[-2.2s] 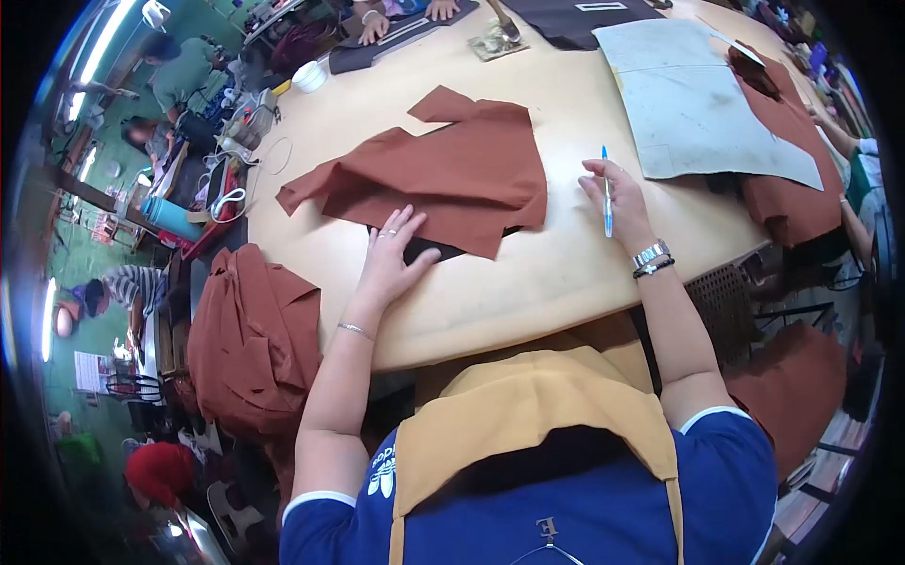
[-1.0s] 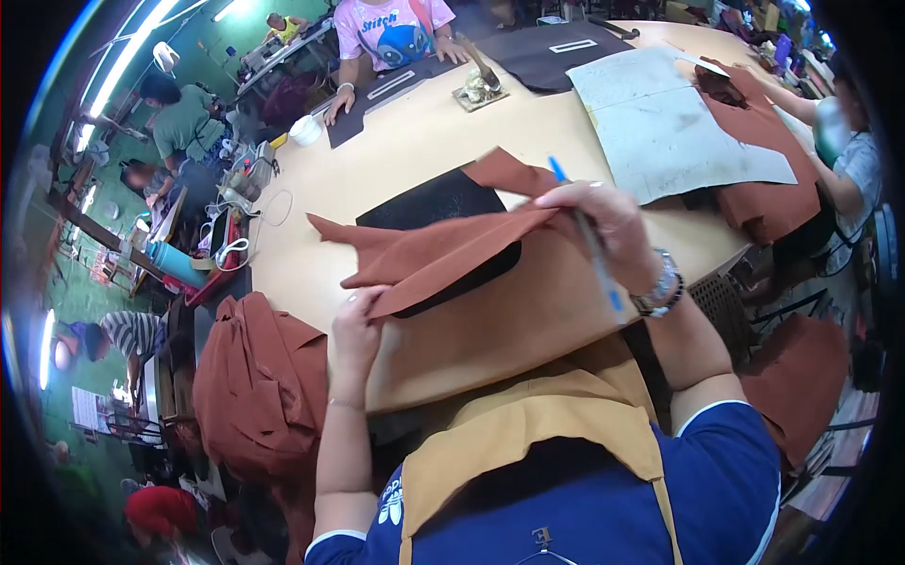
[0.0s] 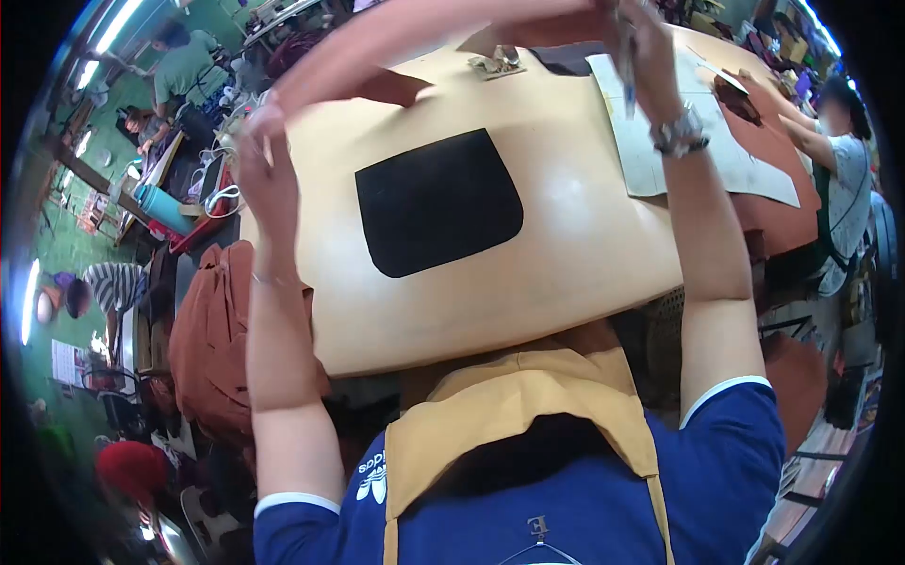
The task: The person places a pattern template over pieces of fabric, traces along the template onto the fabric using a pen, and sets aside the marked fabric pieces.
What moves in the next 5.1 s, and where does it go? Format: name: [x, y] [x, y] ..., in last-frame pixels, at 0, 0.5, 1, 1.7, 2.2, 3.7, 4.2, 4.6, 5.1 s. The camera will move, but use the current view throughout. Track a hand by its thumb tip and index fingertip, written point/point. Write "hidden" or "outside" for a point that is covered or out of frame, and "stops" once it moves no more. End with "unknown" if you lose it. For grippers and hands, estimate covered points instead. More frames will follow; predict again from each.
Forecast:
blue ballpoint pen: [628, 71] [608, 254] [704, 209] [691, 202] [679, 195] [621, 206] [624, 208] [626, 206] [614, 180]
pale gray pattern template: [703, 141] [703, 141] [679, 133] [617, 141] [495, 234] [494, 243] [476, 236] [477, 234] [484, 232]
rust-brown fabric piece: [417, 28] [471, 218] [497, 319] stops
left hand: [279, 123]/[278, 111] [383, 303]/[389, 289] [417, 338]/[399, 323] [377, 265]/[382, 250] [366, 259]/[351, 241] [361, 259]/[346, 242] [364, 261]/[348, 244] [363, 261]/[347, 244] [452, 190]/[444, 168]
right hand: [611, 5]/outside [600, 241]/[592, 234] [698, 184]/[697, 187] [769, 75]/[738, 39] [630, 174]/[629, 153] [603, 200]/[607, 190] [602, 200]/[608, 186] [602, 194]/[606, 184] [589, 158]/[581, 156]

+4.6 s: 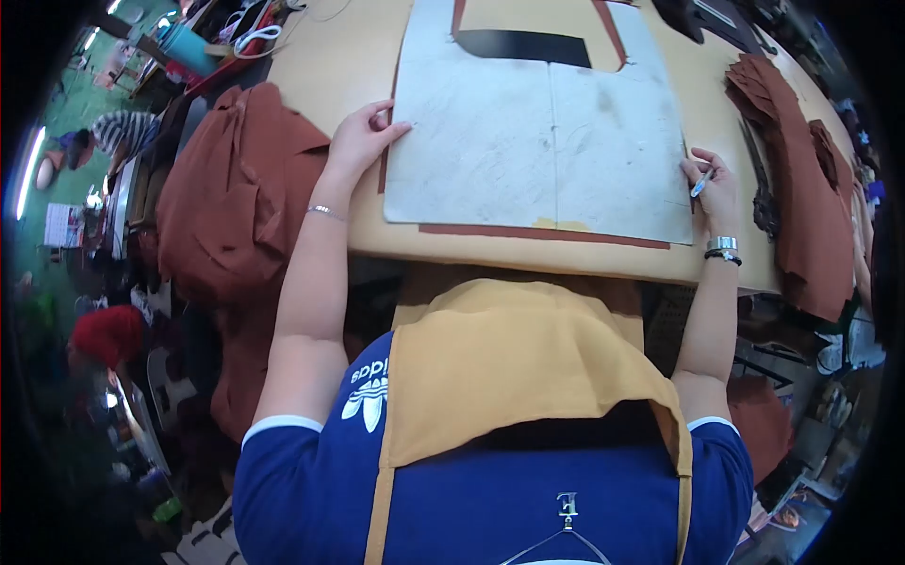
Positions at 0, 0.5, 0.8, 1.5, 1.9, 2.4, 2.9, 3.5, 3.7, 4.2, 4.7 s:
blue ballpoint pen: [701, 182] [707, 152] [677, 108] [589, 62] [591, 63] [553, 38] [487, 27] [522, 24] [641, 48] [668, 70] [671, 70]
left hand: [405, 127]/[390, 106] [532, 84]/[530, 58] [534, 91]/[532, 63] [518, 96]/[517, 77] [516, 97]/[513, 76] [505, 106]/[474, 64] stops
right hand: [684, 158]/[690, 151] [692, 118]/[681, 111] [645, 92]/[640, 85] [561, 64]/[565, 66] [561, 64]/[563, 64] [525, 38]/[525, 38] [461, 37]/[465, 37] [496, 28]/[499, 30] [609, 41]/[609, 42] [639, 63]/[641, 66] [646, 61]/[646, 62]

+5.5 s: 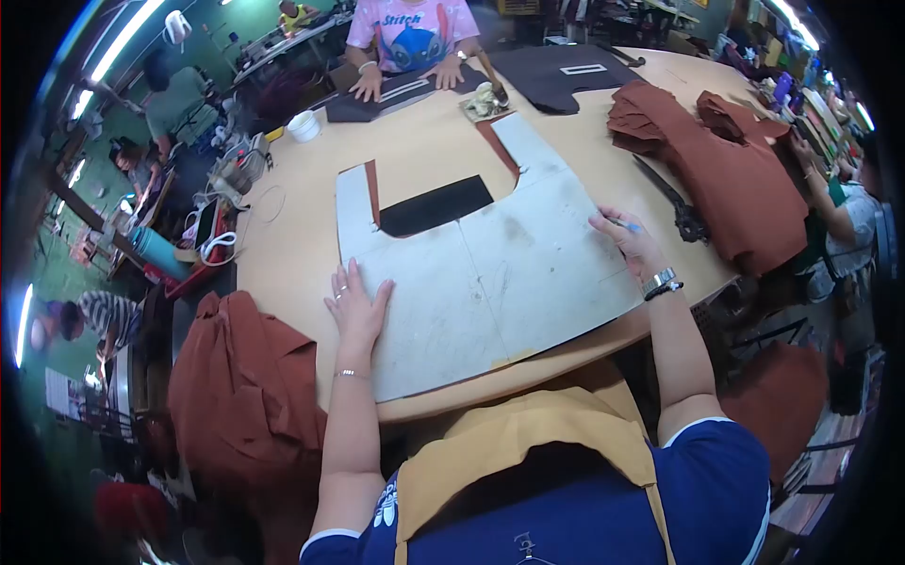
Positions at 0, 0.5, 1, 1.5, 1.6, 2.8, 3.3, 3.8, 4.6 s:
blue ballpoint pen: [624, 225] [770, 236] [625, 236] [594, 252] [594, 252] [587, 260] stops
pale gray pattern template: [478, 290] [620, 164] [669, 178] stops
rust-brown fabric piece: [372, 189] [372, 189] [445, 263] [217, 488] [224, 501] [305, 520] stops
rust-brown fabric piece: [247, 374] [247, 374] [247, 374] [247, 374] [247, 374] [247, 374] [247, 374] [247, 374] [256, 349]
left hand: [387, 283]/[348, 261] [374, 281]/[331, 272] [320, 274]/[324, 275] [178, 543]/[182, 529] outside/[203, 554] unknown
right hand: [592, 221]/[591, 213] [742, 195]/[743, 181] [605, 223]/[611, 200] [569, 247]/[566, 233] [569, 248]/[566, 233] stops

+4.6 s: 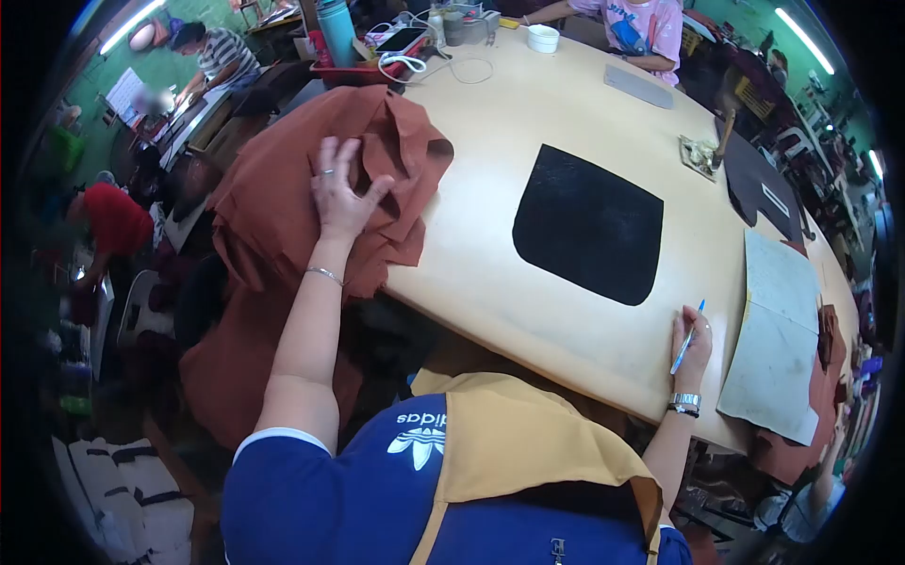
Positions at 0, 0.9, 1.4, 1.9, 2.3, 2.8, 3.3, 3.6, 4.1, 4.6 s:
blue ballpoint pen: [687, 338] [694, 339] [645, 337] [646, 356] [625, 363] [682, 344] [663, 342] [735, 282] [767, 256] [779, 256]
rust-brown fabric piece: [371, 169] [620, 243] [648, 231] [651, 261] [647, 262] [624, 262] [637, 287] [657, 236] [709, 257] [667, 216]
left hand: [393, 185]/[363, 144] [615, 316]/[614, 272] [576, 325]/[592, 277] [609, 359]/[616, 312] [599, 334]/[606, 317] [555, 294]/[574, 281] [538, 279]/[549, 271] [554, 184]/[560, 177] [728, 213]/[730, 166] [597, 83]/[602, 77]
right hand: [680, 320]/[687, 310] [690, 317]/[692, 309] [634, 320]/[645, 310] [631, 335]/[652, 306] [612, 351]/[623, 344] [654, 332]/[677, 310] [652, 333]/[657, 326] [727, 273]/[731, 259] [778, 211]/[786, 194] [781, 231]/[782, 218]

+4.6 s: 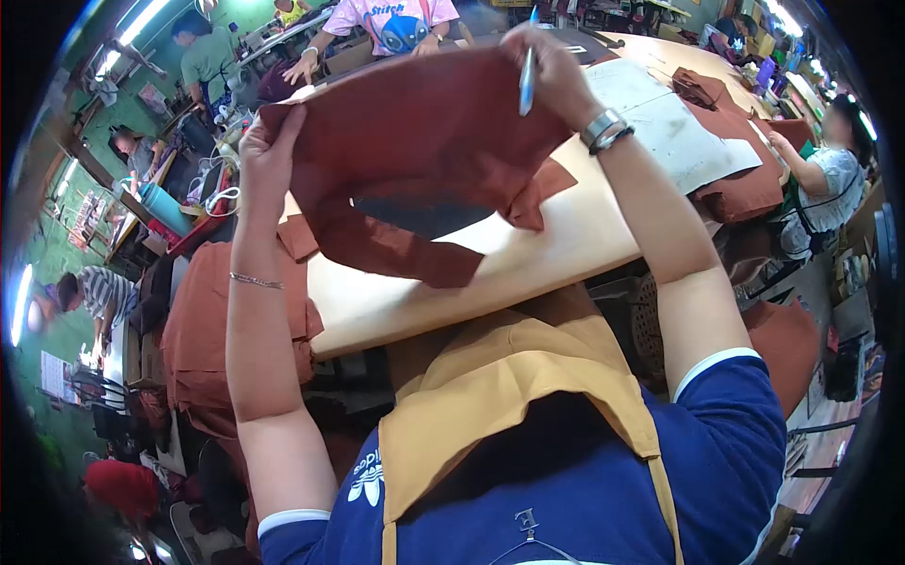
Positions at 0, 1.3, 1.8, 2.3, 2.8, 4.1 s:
blue ballpoint pen: [527, 71] hidden [558, 210] [537, 238] [473, 271] [568, 123]
rust-brown fabric piece: [417, 134] [334, 83] [440, 201] [438, 208] [428, 233] [456, 208]
left hand: [299, 110]/[303, 103] [275, 86]/[277, 76] [373, 281]/[378, 267] [357, 262]/[325, 259] [372, 251]/[353, 233] [368, 238]/[373, 228]
right hand: [510, 55]/[502, 49] outside [551, 208]/[543, 200] [518, 243]/[525, 237] [461, 304]/[459, 280] [543, 115]/[533, 98]

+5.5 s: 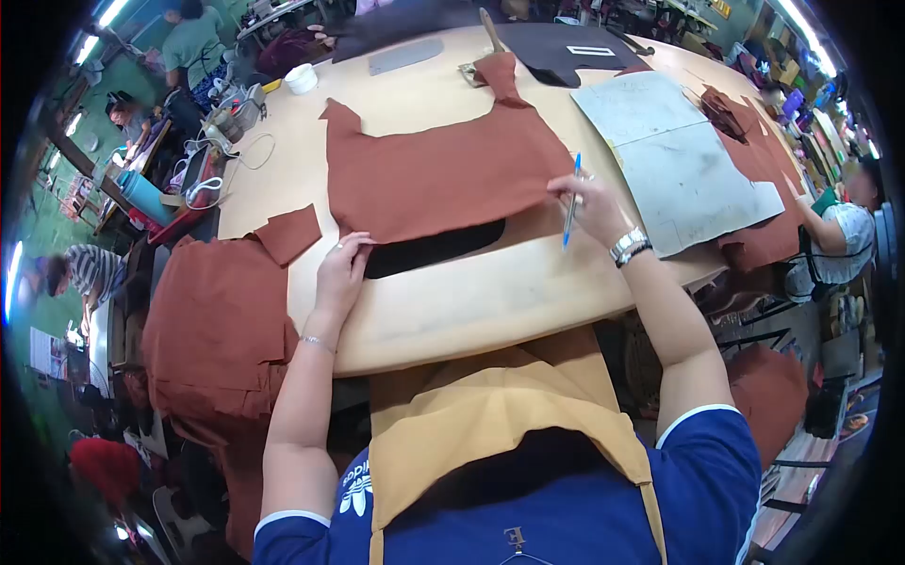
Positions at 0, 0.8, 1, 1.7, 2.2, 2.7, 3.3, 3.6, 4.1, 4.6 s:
blue ballpoint pen: [571, 201] [596, 244] [575, 193] [563, 137] [722, 229] [714, 200] [695, 150] [680, 116] [593, 198] [589, 194]
pale gray pattern template: [667, 155] [667, 155] [667, 155] [667, 155] [672, 155] [666, 141] [521, 154] [471, 194] [464, 251] [464, 247]
rust-brown fabric piece: [445, 177] [456, 248] [456, 248] [456, 248] [459, 256] [423, 322] stops
left hand: [366, 248]/[367, 242] [354, 297]/[348, 282] [354, 282]/[330, 255] [337, 272]/[312, 250] [336, 152]/[327, 149] [374, 300]/[355, 260] [374, 177]/[391, 158] [328, 220]/[322, 205] [346, 268]/[331, 250] [345, 258]/[325, 238]
right hand: [564, 196]/[555, 187] [573, 241]/[580, 227] [553, 190]/[560, 173] [542, 133]/[557, 108] [714, 206]/[736, 225] [718, 161]/[725, 158] outside [612, 91]/[600, 81] [563, 199]/[576, 180] [561, 197]/[578, 180]

